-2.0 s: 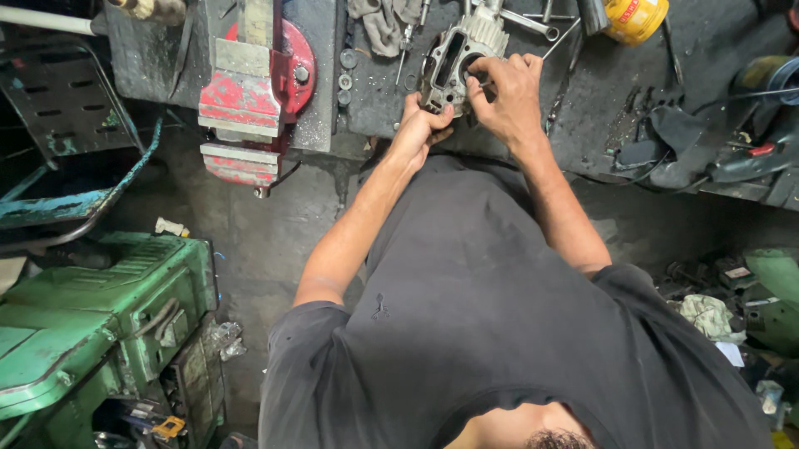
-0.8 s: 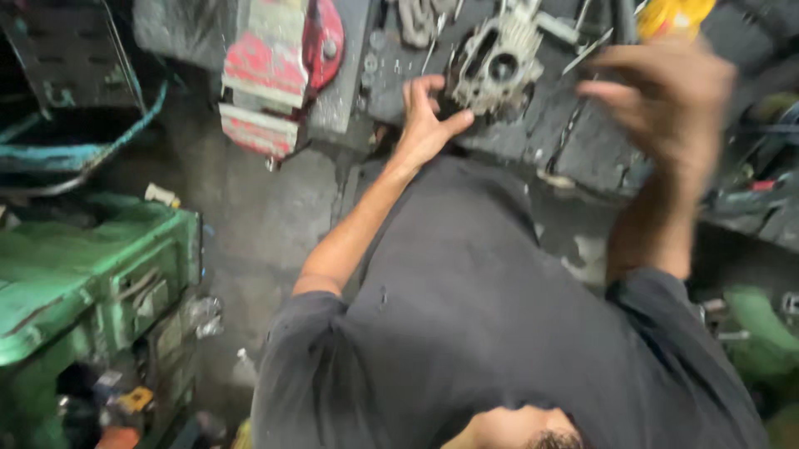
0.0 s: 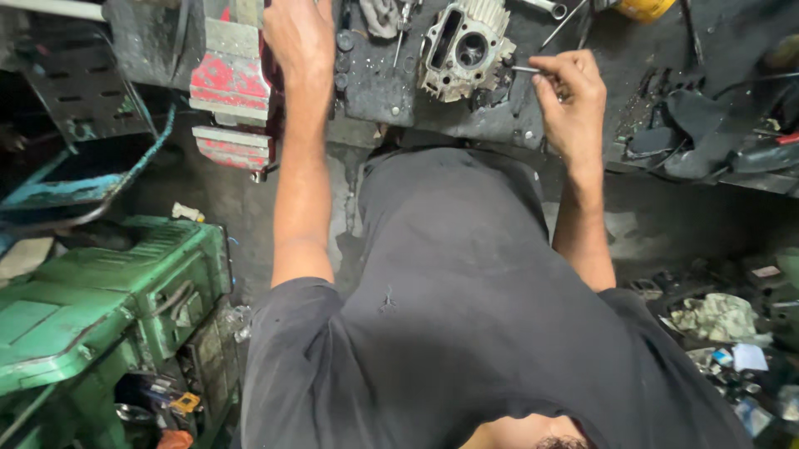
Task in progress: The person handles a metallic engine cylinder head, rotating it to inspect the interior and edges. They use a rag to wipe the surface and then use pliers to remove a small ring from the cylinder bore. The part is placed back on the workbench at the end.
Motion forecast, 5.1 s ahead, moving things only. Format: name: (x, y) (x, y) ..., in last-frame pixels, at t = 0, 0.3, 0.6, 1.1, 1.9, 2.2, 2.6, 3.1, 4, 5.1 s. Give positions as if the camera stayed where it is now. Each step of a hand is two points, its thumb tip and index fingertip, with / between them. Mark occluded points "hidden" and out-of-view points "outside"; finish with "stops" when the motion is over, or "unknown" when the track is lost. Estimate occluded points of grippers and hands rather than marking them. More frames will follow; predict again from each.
metal engine cylinder head: (466, 50) (459, 51) (454, 51) (430, 98) (456, 82) (459, 76) (462, 74) (463, 74) (470, 72) (462, 75)
thin metal engine valve: (529, 70) (498, 91) (496, 103) (490, 79) (460, 79) (461, 76) (463, 73) (465, 73) (475, 69) hidden
right hand: (539, 82)/(539, 66) (512, 99)/(521, 69) (512, 107)/(526, 79) (491, 77)/(510, 66) (466, 74)/(480, 69) (466, 81)/(474, 69) (470, 96)/(469, 71) (479, 88)/(474, 65) (479, 87)/(478, 69) (467, 99)/(470, 85)

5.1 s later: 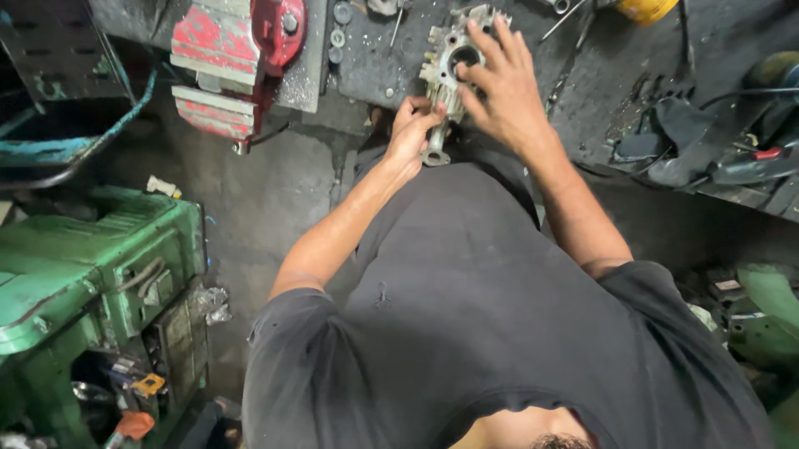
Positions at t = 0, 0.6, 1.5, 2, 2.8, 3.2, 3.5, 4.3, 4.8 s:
metal engine cylinder head: (459, 62) (459, 65) (462, 63) (465, 64) (475, 34) (481, 27) (480, 27) (481, 25) (487, 26)
left hand: (444, 104)/(433, 103) (443, 102)/(433, 102) (450, 102)/(439, 103) (464, 100)/(453, 87) (468, 56)/(464, 52) (474, 55)/(465, 49) (478, 53)/(455, 42) (477, 54)/(456, 39) (479, 55)/(463, 49)
right hand: (462, 89)/(466, 74) (463, 82)/(466, 64) (469, 78)/(473, 62) (479, 69)/(479, 55) (483, 37)/(485, 19) (482, 33)/(487, 16) (485, 35)/(489, 17) (485, 33)/(489, 21) (501, 14)/outside

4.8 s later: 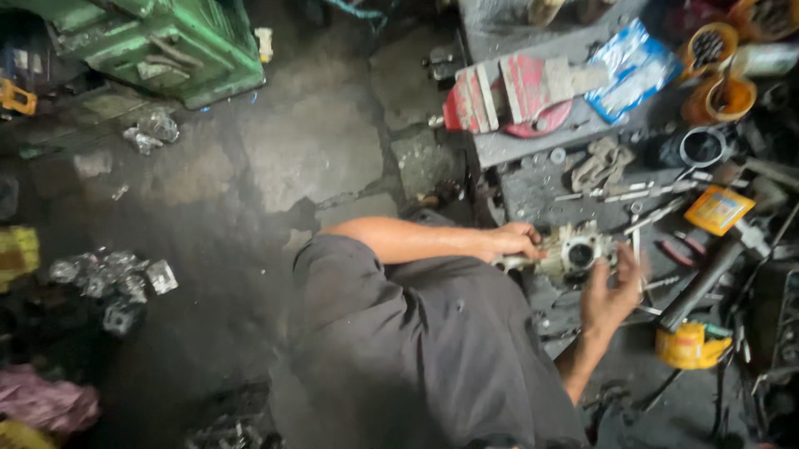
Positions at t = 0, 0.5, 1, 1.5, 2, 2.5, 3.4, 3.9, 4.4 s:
metal engine cylinder head: (574, 254) (575, 255) (568, 254) (572, 248) (571, 251) (588, 245) (602, 248) stops
left hand: (555, 260)/(546, 246) (555, 257)/(545, 247) (553, 258)/(536, 249) (527, 255)/(526, 245) (524, 250)/(516, 239) (507, 255)/(498, 244) (506, 253)/(492, 241) (510, 257)/(496, 245) (514, 257)/(496, 244)
right hand: (604, 261)/(634, 252) (631, 279)/(720, 276) (572, 262)/(584, 245) (553, 258)/(571, 253) (549, 254)/(562, 249) (542, 262)/(555, 258) stops

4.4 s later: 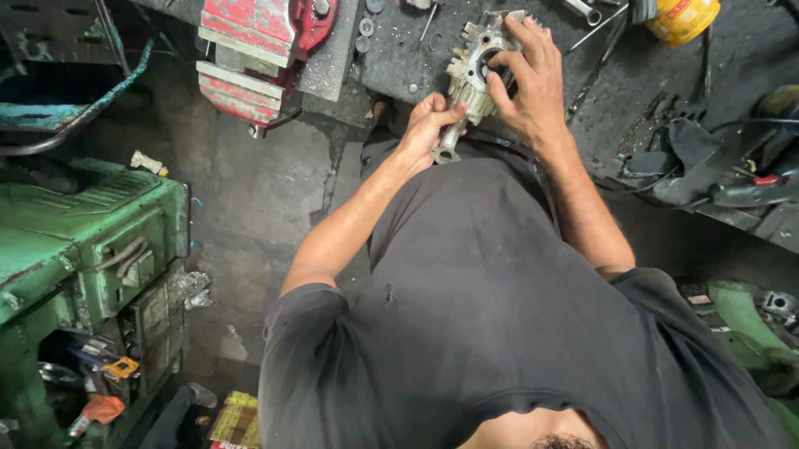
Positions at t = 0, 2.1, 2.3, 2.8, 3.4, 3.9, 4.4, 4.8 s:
metal engine cylinder head: (482, 65) (483, 52) stops
thin metal engine valve: hidden hidden (535, 67) (520, 37) (487, 41) (507, 52) (526, 81) (531, 56)
left hand: (465, 100)/(441, 107) (431, 90)/(422, 78) (385, 15)/(382, 10) outside (482, 33)/(445, 30) (490, 29)/(452, 18) unknown

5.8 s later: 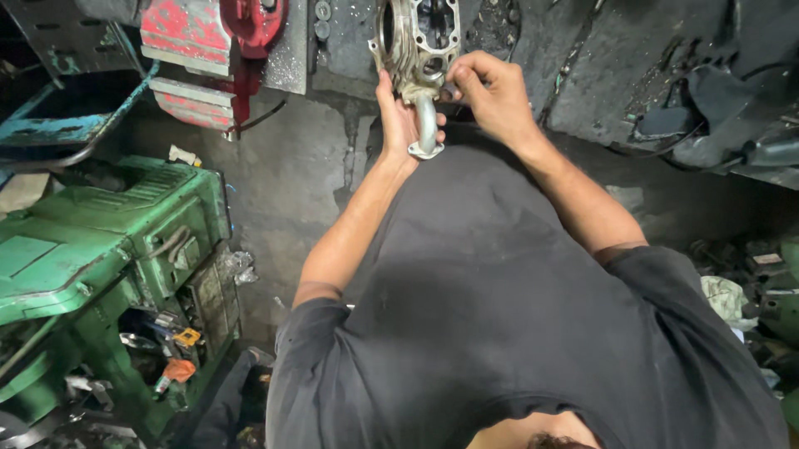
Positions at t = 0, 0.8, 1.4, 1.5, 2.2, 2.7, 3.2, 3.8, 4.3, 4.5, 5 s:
metal engine cylinder head: (418, 40) (410, 35) (403, 44) (405, 43) (401, 45) (402, 37) (400, 39) (400, 33) stops
left hand: (377, 72)/(435, 82) (380, 68)/(439, 76) (387, 63)/(445, 75) (388, 62)/(447, 74) (389, 60)/(449, 70) stops
right hand: (459, 67)/(453, 76) (423, 72)/(443, 38) (453, 59)/(437, 1) (451, 58)/outside (451, 58)/outside (449, 64)/(438, 1) (450, 59)/(442, 0) (449, 56)/(440, 3) (446, 61)/(441, 2) (448, 57)/outside (454, 59)/(441, 2)

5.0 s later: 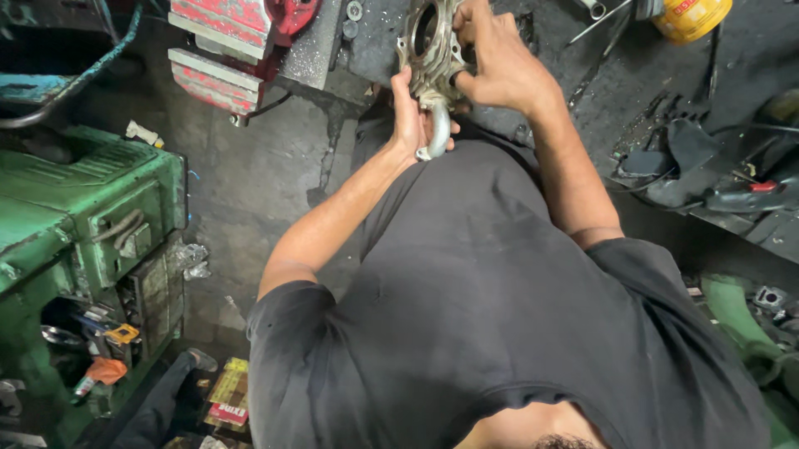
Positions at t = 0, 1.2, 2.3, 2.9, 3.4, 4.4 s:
left hand: (401, 65)/(458, 87) (404, 65)/(461, 84) (404, 65)/(462, 85) (400, 65)/(457, 84) (401, 51)/(454, 70) (405, 49)/(457, 69)

